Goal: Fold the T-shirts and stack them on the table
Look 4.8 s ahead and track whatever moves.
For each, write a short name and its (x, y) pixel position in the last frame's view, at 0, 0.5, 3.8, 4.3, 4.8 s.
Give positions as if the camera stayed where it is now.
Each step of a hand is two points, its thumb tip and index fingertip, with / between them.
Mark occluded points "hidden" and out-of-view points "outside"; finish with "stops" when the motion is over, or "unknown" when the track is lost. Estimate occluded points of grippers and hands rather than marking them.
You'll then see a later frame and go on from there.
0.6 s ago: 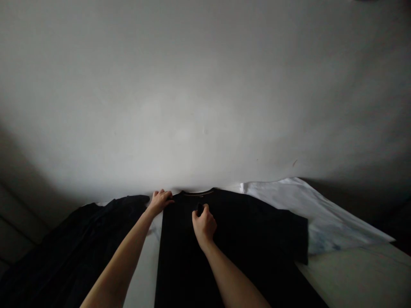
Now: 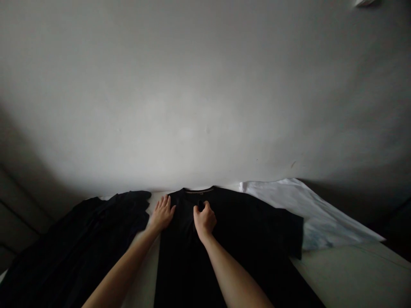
black T-shirt: (222, 257) (223, 270) outside outside outside

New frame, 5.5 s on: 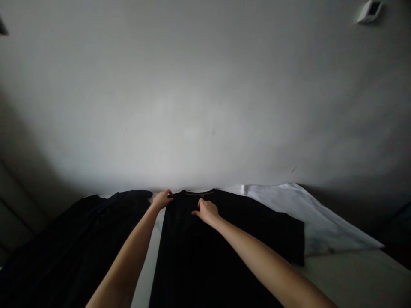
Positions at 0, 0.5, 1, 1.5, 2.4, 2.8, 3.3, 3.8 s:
black T-shirt: (218, 257) (211, 253) (219, 254) (225, 277) (218, 258) (218, 253) (219, 265) (228, 260)
left hand: (174, 198)/(171, 196) (172, 197)/(172, 193) (177, 191)/(176, 190) (194, 243)/(195, 239) (171, 193)/(166, 195) (171, 190)/(172, 189) (183, 206)/(183, 197) (282, 215)/(272, 212)
right hand: (194, 212)/(198, 208) (217, 194)/(218, 191) (226, 193)/(224, 189) (206, 213)/(207, 211) (190, 211)/(190, 208) (172, 225)/(178, 208) (212, 248)/(216, 220) outside

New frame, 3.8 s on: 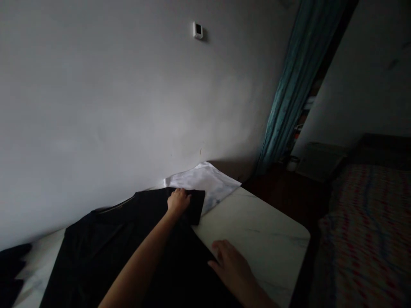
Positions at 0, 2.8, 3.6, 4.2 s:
black T-shirt: (141, 265) (126, 267) (134, 268) (129, 285)
left hand: (189, 196)/(185, 195) (139, 215)/(132, 215) (125, 221)/(122, 222) (123, 234)/(121, 232)

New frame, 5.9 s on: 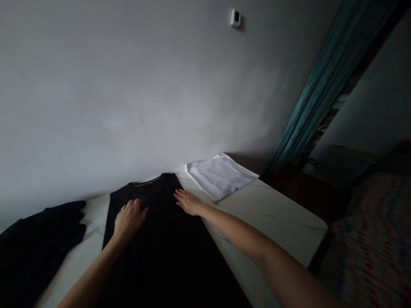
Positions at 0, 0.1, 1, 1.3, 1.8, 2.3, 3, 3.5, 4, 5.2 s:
black T-shirt: (161, 252) (161, 252) (162, 243) (163, 247) (162, 249) (160, 235) (157, 224) (163, 224) (164, 245) (164, 245)
left hand: (148, 207)/(144, 205) (147, 206)/(138, 205) (144, 216)/(150, 209) (152, 234)/(163, 227) (155, 225)/(157, 227) (156, 216)/(155, 202) (120, 188)/(121, 189) (124, 188)/(125, 187) (130, 205)/(132, 200) (177, 240)/(188, 221)
right hand: (176, 204)/(173, 195) (169, 194)/(167, 187) (162, 192)/(164, 181) (164, 223)/(161, 219) (167, 237)/(168, 229) (163, 191)/(165, 181) (167, 174)/(169, 173) (166, 175)/(166, 175) (167, 185)/(168, 180) (188, 294)/(178, 256)

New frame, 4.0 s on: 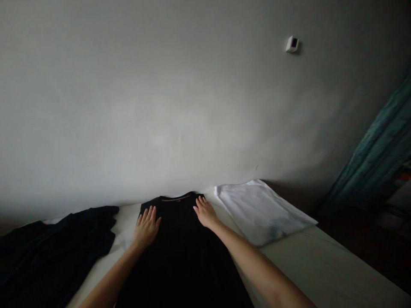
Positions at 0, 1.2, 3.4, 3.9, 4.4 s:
black T-shirt: (181, 261) (181, 261) (173, 244) (174, 248) (174, 244)
left hand: (157, 220)/(159, 214) (205, 288)/(220, 263) unknown
right hand: (195, 206)/(196, 199) outside (200, 199)/(202, 202) (202, 195)/(204, 194) (200, 197)/(201, 196)

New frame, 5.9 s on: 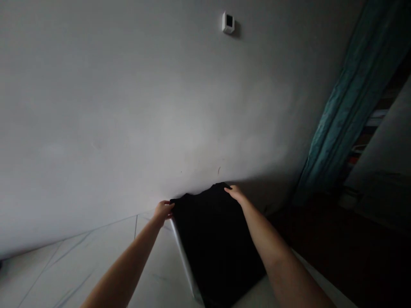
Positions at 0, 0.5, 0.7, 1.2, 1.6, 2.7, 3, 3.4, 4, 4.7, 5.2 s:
black T-shirt: (215, 240) (215, 238) (214, 238) (218, 238) (217, 237) (212, 240) (214, 238) (214, 241) (208, 234) stops
left hand: (178, 199)/(176, 201) (173, 199)/(172, 201) (175, 204)/(174, 206) (178, 203)/(175, 204) (178, 199)/(176, 201) (174, 202)/(173, 205) (176, 200)/(175, 204) (175, 204)/(172, 204) (193, 213)/(185, 202) (218, 271)/(217, 245) outside
right hand: (223, 186)/(223, 189) (224, 188)/(224, 188) (227, 195)/(228, 190) (215, 299)/(209, 289) (214, 287)/(210, 283) (228, 189)/(227, 190) (223, 183)/(223, 183) (224, 185)/(224, 184) (213, 194)/(216, 187) (250, 230)/(251, 217) unknown

